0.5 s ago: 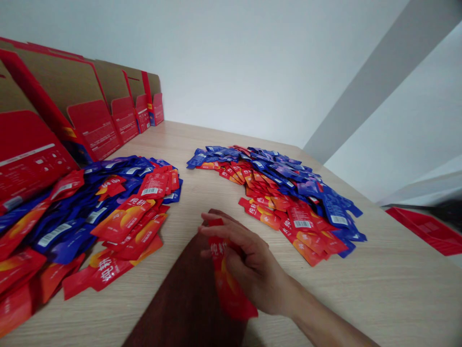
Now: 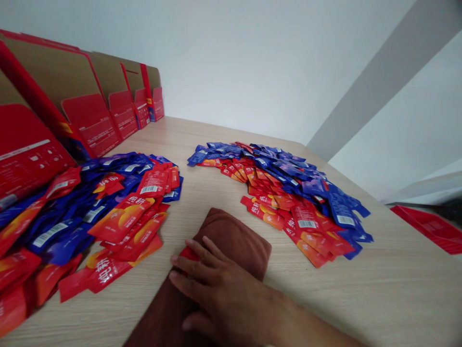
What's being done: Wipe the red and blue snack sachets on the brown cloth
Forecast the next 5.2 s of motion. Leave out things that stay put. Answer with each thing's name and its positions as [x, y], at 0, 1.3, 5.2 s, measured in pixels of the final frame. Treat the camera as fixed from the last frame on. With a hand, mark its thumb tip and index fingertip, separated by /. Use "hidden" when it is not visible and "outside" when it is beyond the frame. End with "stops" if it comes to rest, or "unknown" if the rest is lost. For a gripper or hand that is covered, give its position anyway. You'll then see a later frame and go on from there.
red snack sachet: [195, 258] [197, 257] [105, 213]
red snack sachet: [263, 212] [263, 212] [179, 301]
left hand: [213, 267]/[220, 278] [209, 275]/[216, 251] [231, 320]/[240, 333]
right hand: [179, 331]/[168, 274] [180, 327]/[170, 271] outside/[150, 307]

